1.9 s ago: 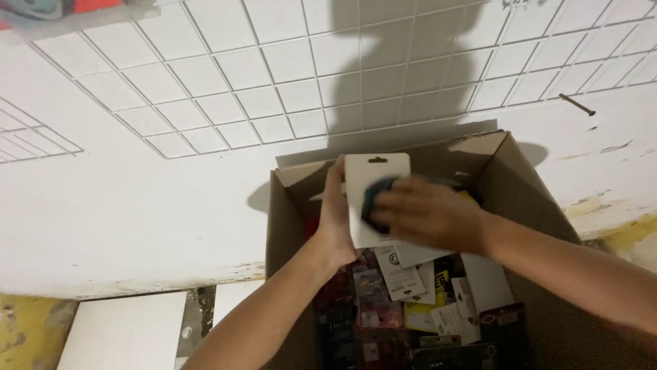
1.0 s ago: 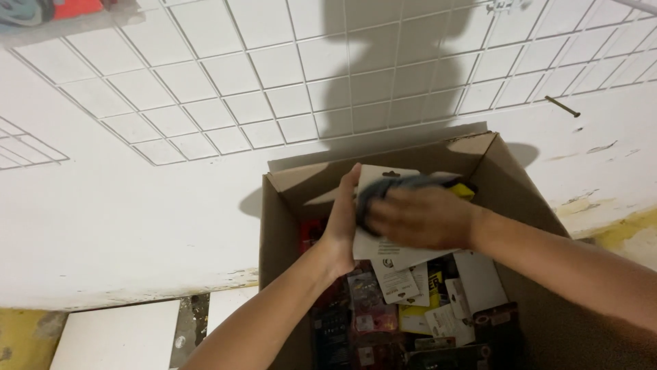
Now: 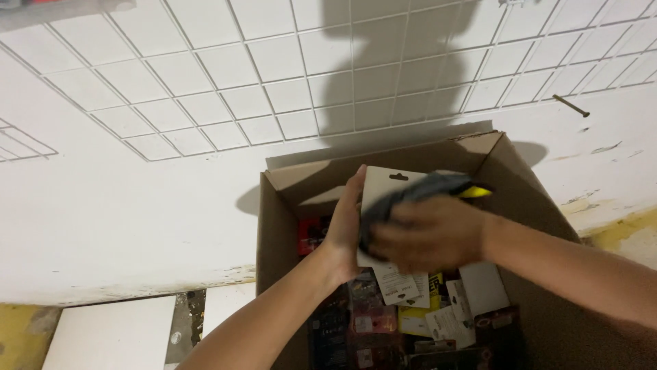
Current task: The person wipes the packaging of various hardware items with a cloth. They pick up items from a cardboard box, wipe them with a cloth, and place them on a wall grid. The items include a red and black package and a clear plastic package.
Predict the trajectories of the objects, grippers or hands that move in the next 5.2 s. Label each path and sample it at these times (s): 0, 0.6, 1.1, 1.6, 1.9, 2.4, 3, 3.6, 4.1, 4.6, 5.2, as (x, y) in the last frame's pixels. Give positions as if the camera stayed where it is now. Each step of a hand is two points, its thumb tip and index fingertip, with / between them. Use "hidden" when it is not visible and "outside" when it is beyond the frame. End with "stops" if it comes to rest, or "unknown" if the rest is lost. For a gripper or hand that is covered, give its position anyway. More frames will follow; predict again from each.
red and black blister package: (391, 217) (383, 209) (385, 213) (392, 219) (390, 221) (388, 217) (387, 215) (369, 198) (368, 200) (372, 201) (379, 204)
yellow and grey cloth: (406, 200) (389, 202) (382, 188) (392, 185) (392, 184) (385, 182) (381, 180) (377, 207) (384, 182) (394, 182) (406, 187)
left hand: (368, 168)/(404, 195) (350, 163)/(392, 186) (346, 171)/(388, 185) (351, 164)/(402, 190) (356, 169)/(398, 194) (358, 169)/(397, 189) (357, 169)/(394, 187) (321, 162)/(366, 168) (324, 162)/(374, 166) (325, 169)/(368, 177) (335, 170)/(375, 173)
right hand: (392, 248)/(380, 245) (377, 231)/(372, 230) (382, 219)/(372, 207) (385, 206)/(374, 195) (384, 199)/(374, 191) (383, 202)/(380, 194) (381, 194)/(379, 190) (376, 230)/(364, 223) (382, 200)/(370, 189) (397, 188)/(381, 184) (400, 186)/(385, 182)

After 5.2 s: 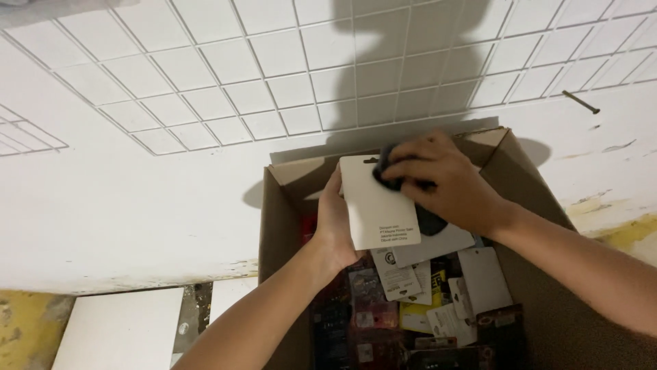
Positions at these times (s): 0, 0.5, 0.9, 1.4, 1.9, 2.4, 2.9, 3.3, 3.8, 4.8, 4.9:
red and black blister package: (380, 201) (381, 204) (393, 214) (398, 211) (383, 172) (389, 197) (389, 203) (390, 204) (381, 192) (357, 181) (355, 180)
yellow and grey cloth: (407, 185) (394, 185) (387, 175) (393, 181) (442, 174) (412, 183) (401, 183) (394, 175) (421, 201) (397, 194) (395, 196)
left hand: (335, 167)/(376, 170) (335, 170)/(379, 176) (353, 171)/(394, 184) (365, 169)/(411, 187) (369, 146)/(342, 153) (357, 150)/(356, 145) (366, 156)/(401, 180) (368, 155)/(412, 191) (345, 149)/(386, 166) (306, 153)/(355, 151) (303, 151)/(353, 149)
right hand: (401, 184)/(385, 180) (399, 198)/(385, 191) (395, 185)/(376, 180) (394, 193)/(374, 178) (451, 139)/(453, 111) (399, 173)/(387, 157) (400, 189)/(393, 183) (397, 182)/(382, 168) (401, 172)/(388, 158) (396, 193)/(394, 190) (395, 196)/(395, 192)

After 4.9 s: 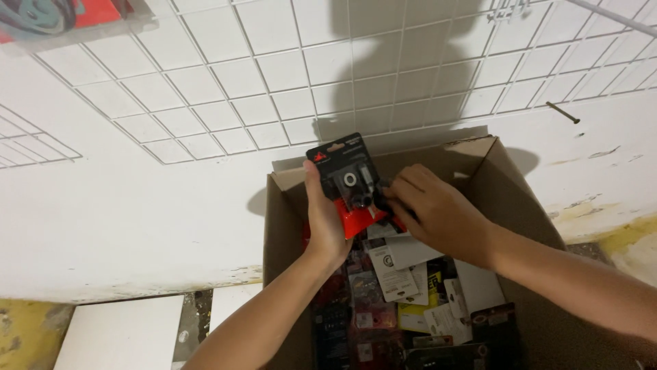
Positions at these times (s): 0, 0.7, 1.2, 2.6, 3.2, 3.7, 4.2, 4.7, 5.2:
red and black blister package: (351, 185) (355, 186) (338, 174) outside hidden hidden outside outside outside
yellow and grey cloth: (390, 199) (367, 227) (426, 249) (419, 291) stops
left hand: (302, 157)/(349, 155) (310, 163)/(359, 165) (287, 150)/(339, 149) outside unknown
right hand: (390, 200)/(390, 196) (365, 227)/(360, 224) (399, 232)/(393, 221) outside unknown

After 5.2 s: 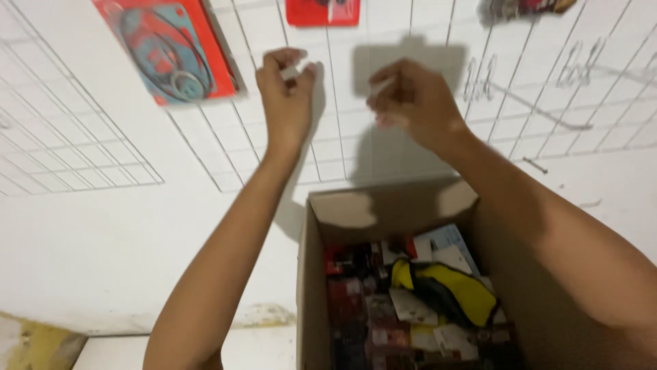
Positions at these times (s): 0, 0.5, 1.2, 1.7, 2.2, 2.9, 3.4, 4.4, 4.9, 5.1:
yellow and grey cloth: (445, 290) (445, 290) (470, 265) (465, 263) (448, 227) (432, 216) (414, 214) (397, 227) (413, 226) (409, 222)
red and black blister package: (354, 258) (354, 258) (354, 258) (392, 250) (401, 236) (408, 248) (406, 253) (396, 255) (403, 243) (405, 243)
left hand: (313, 67)/(300, 55) (419, 253)/(415, 252) (380, 327)/(373, 320) (379, 303)/(375, 299) (382, 230)/(389, 229) (393, 208)/(413, 220) (390, 212)/(419, 219) (383, 222)/(410, 229) (392, 215)/(414, 237) (400, 217)/(427, 226)
right hand: (372, 106)/(374, 84) (441, 360)/(391, 303) (456, 273)/(451, 271) (450, 273)/(447, 268) (458, 216)/(438, 213) (422, 235)/(439, 207) (435, 254)/(412, 234) (430, 289)/(393, 279) (441, 274)/(420, 245) (439, 301)/(411, 283)

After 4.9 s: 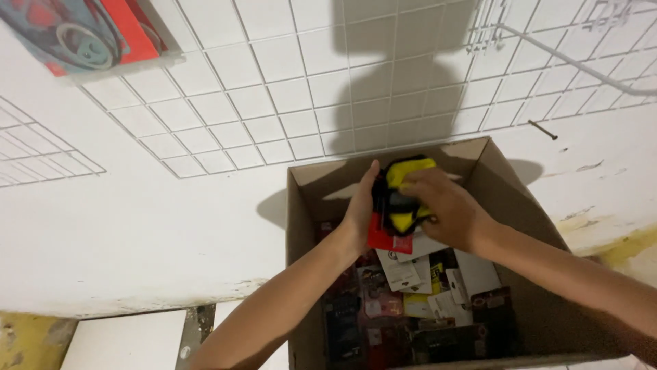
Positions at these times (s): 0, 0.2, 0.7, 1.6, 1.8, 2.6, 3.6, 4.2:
yellow and grey cloth: (409, 192) (409, 216) (421, 189) (410, 216) (409, 198) (428, 182) (425, 171) (424, 189)
red and black blister package: (392, 211) (393, 212) (399, 213) (395, 210) (392, 205) (391, 206) (388, 194) (379, 183)
left hand: (374, 156)/(397, 179) (383, 159)/(414, 166) (385, 161)/(408, 182) (383, 161)/(408, 159) (376, 163)/(395, 172) (374, 151)/(400, 181) (360, 135)/(391, 162) (349, 136)/(387, 141)
right hand: (425, 217)/(404, 187) (422, 246)/(393, 230) (422, 205)/(411, 195) (409, 242)/(389, 223) (411, 216)/(403, 185) (431, 205)/(414, 187) (429, 183)/(408, 166) (422, 194)/(398, 202)

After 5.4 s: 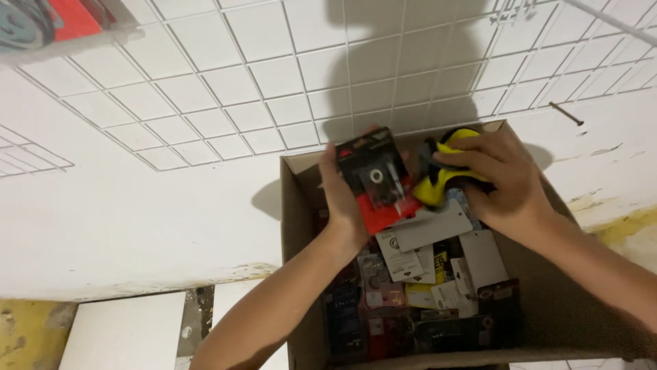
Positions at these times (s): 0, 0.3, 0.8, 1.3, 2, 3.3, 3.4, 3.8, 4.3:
yellow and grey cloth: (450, 168) (438, 168) (443, 162) (422, 194) (438, 162) (424, 169) (425, 180) (434, 171) (424, 172)
red and black blister package: (377, 181) (402, 207) (407, 212) (402, 204) (402, 207) (396, 209) (396, 205) (401, 205) (402, 201)
left hand: (330, 144)/(381, 125) (378, 153)/(411, 169) (390, 141)/(413, 164) (381, 135)/(403, 164) (386, 139)/(413, 166) (390, 154)/(420, 167) (392, 148)/(420, 159) (390, 142)/(414, 164) (386, 137)/(412, 157)
right hand: (471, 184)/(444, 160) (433, 184)/(419, 170) (437, 190)/(426, 178) (429, 222)/(407, 208) (440, 177)/(418, 166) (434, 188)/(417, 184) (435, 213)/(417, 208) (443, 200)/(425, 197) (429, 184)/(418, 170)

